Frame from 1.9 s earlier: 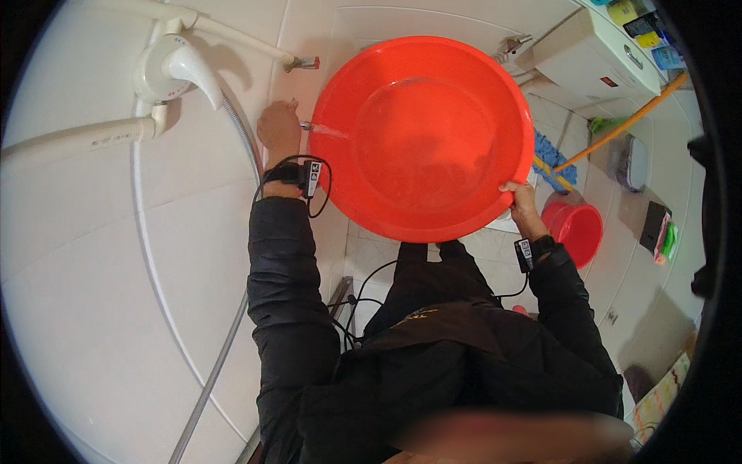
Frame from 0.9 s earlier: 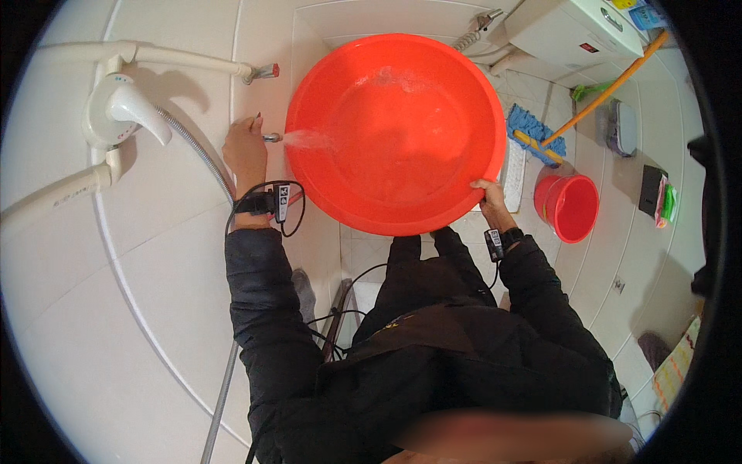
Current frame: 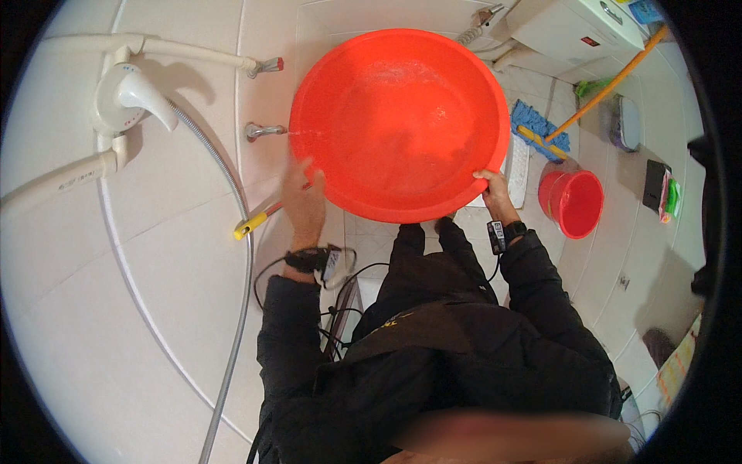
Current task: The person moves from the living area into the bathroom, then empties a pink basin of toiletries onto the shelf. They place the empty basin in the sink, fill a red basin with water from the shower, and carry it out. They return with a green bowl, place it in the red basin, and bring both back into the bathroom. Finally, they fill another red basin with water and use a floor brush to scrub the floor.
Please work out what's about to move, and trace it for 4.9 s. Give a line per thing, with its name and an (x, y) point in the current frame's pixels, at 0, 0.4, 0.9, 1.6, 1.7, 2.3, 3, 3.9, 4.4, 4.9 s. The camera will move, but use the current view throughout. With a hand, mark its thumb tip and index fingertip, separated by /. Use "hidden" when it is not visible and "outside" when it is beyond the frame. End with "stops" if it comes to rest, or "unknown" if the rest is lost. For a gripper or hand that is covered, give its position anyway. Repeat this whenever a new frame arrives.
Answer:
large orange-red basin: (399, 125) (422, 128) (488, 99) (484, 191) (486, 190) (489, 192) (490, 199) (490, 213) (519, 228) (515, 254)
left hand: (322, 172)/(306, 164) (355, 184)/(353, 175) (386, 176)/(381, 158) (423, 183)/(418, 176) (429, 184)/(423, 178) (459, 168)/(449, 165) (488, 167)/(477, 165) (464, 190)/(455, 187) (485, 196)/(481, 189) (519, 202)/(516, 197)
right hand: (477, 176)/(479, 163) (495, 187)/(499, 172) (529, 215)/(537, 199) (511, 245)/(509, 241) (512, 248)/(509, 243) (514, 236)/(514, 234) (510, 238)/(508, 241) (522, 251)/(521, 248) (498, 285)/(497, 284) (492, 292)/(488, 289)

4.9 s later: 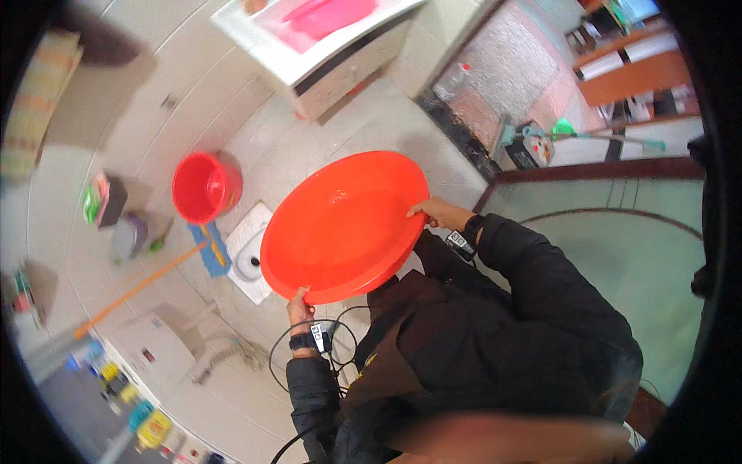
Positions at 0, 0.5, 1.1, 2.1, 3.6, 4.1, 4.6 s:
large orange-red basin: (344, 227) (410, 133) (561, 22) outside outside outside outside
small green bowl: (562, 128) (562, 128) (562, 128) (562, 128) (562, 128) (575, 46) (586, 12)
left hand: (302, 286)/(301, 288) (335, 187)/(334, 191) (504, 31)/(504, 39) outside outside outside outside
right hand: (404, 212)/(405, 209) (481, 119)/(477, 128) (604, 29)/(601, 30) (586, 23)/(582, 22) (547, 66)/(541, 70) (572, 48)/(570, 49) (584, 16)/(580, 16)

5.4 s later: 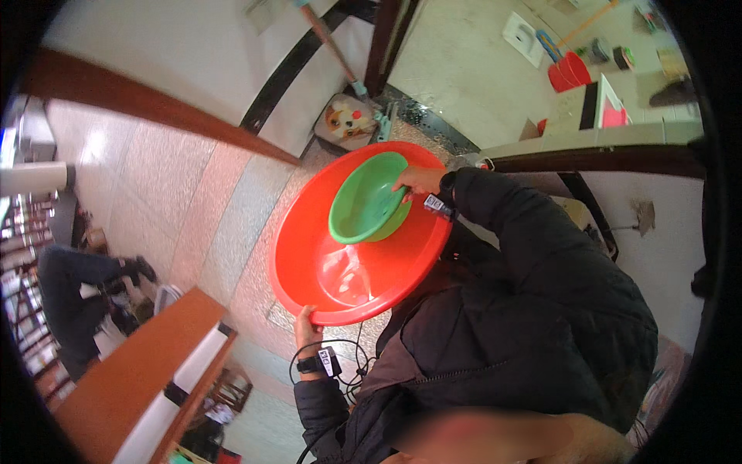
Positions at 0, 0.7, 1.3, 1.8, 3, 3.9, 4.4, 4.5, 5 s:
large orange-red basin: (357, 246) (469, 212) (556, 111) (548, 39) outside outside outside outside (580, 22)
small green bowl: (370, 198) (522, 158) (560, 92) (549, 33) outside outside outside (563, 2) (598, 35)
red bucket: (568, 72) (568, 72) (568, 72) (568, 72) (568, 72) (582, 60) (552, 89) (542, 98) (534, 101)
left hand: (315, 307)/(315, 307) (376, 277)/(365, 273) (532, 81)/(514, 77) outside outside outside outside outside outside
right hand: (396, 187)/(396, 190) (555, 167)/(553, 167) (589, 107)/(586, 115) (586, 59)/(578, 68) (599, 54)/(594, 56) (583, 60)/(581, 67) (562, 72)/(557, 73) (552, 74)/(548, 75) (555, 76)/(550, 82)

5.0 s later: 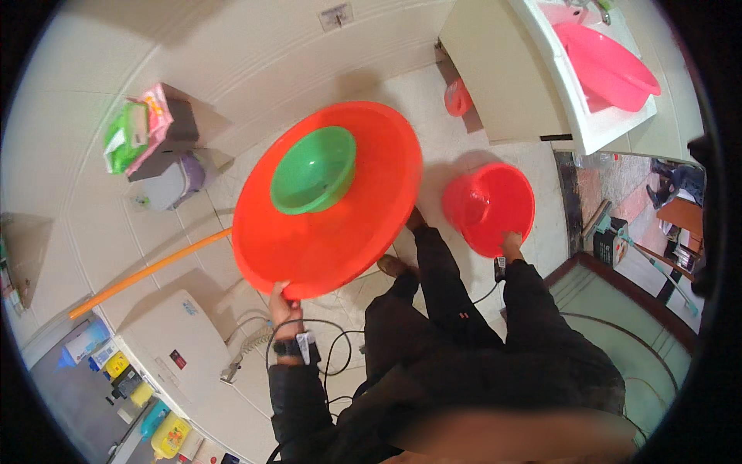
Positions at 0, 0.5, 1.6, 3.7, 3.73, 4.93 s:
large orange-red basin: (327, 213) (364, 150) (358, 82) (335, 75) stops
small green bowl: (313, 171) (354, 101) hidden hidden hidden hidden
red bucket: (490, 209) (481, 230) (481, 230) (490, 206) (488, 204) (374, 186)
left hand: (284, 280)/(282, 276) (318, 173)/(316, 166) (304, 50)/(311, 47) (280, 255)/(281, 246) (280, 257)/(281, 249) (269, 339)/(268, 333)
right hand: (503, 224)/(501, 220) (432, 106)/(426, 106) (378, 22)/(373, 25) (490, 251)/(494, 252) (486, 249)/(488, 248) (418, 197)/(419, 197)

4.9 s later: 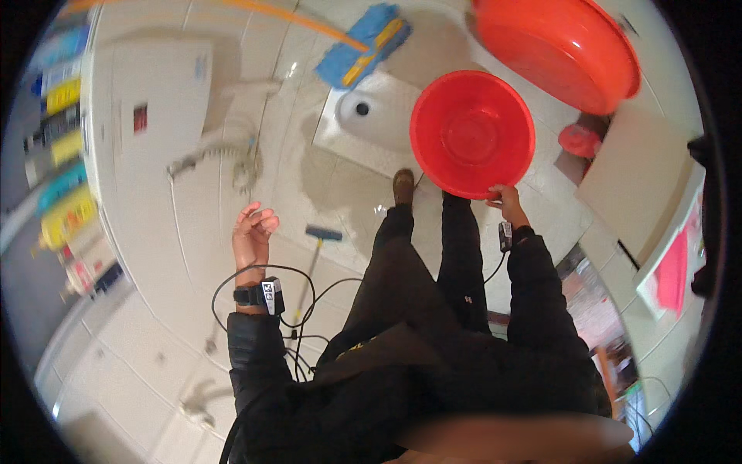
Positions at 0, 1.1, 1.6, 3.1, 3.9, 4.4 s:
red bucket: (472, 133) (289, 142) (267, 167) stops
long floor brush with yellow grip: (310, 276) (278, 275) (297, 291) (294, 291) (288, 291) (301, 294)
left hand: (255, 216)/(257, 205) (269, 298)/(275, 295) (284, 310)/(289, 310) (302, 300)/(311, 296) (284, 306)/(287, 299) (297, 318)/(304, 310)
right hand: (493, 185)/(492, 184) (323, 135)/(326, 133) (320, 176)/(323, 170) (358, 103)/(358, 102) (310, 160)/(308, 155) (313, 161)/(302, 162)

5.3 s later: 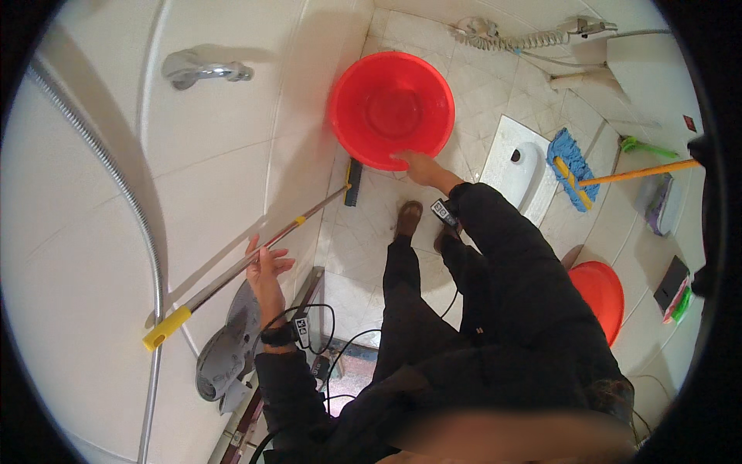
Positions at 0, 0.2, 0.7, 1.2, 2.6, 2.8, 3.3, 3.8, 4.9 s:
long floor brush with yellow grip: (282, 233) (279, 235) (274, 240) (270, 244) (321, 306) (341, 322) (415, 315) (500, 266) (498, 260)
chrome tap with lever: (203, 70) (203, 70) (198, 70) (195, 73) (191, 85) stops
left hand: (264, 248)/(258, 236) (267, 251)/(260, 240) (269, 276)/(263, 261) (260, 272)/(252, 257) (318, 341)/(317, 341) (341, 363)/(341, 364) (387, 377)/(403, 376) (374, 416)/(387, 375) (365, 367)/(351, 370)
right hand: (409, 164)/(393, 153) (383, 120)/(374, 108) (224, 54)/(229, 44) (227, 46)/(218, 36) (415, 258)/(411, 256) (401, 281)/(399, 280) (414, 283)/(414, 282) (502, 271)/(506, 257) (502, 289)/(498, 288)

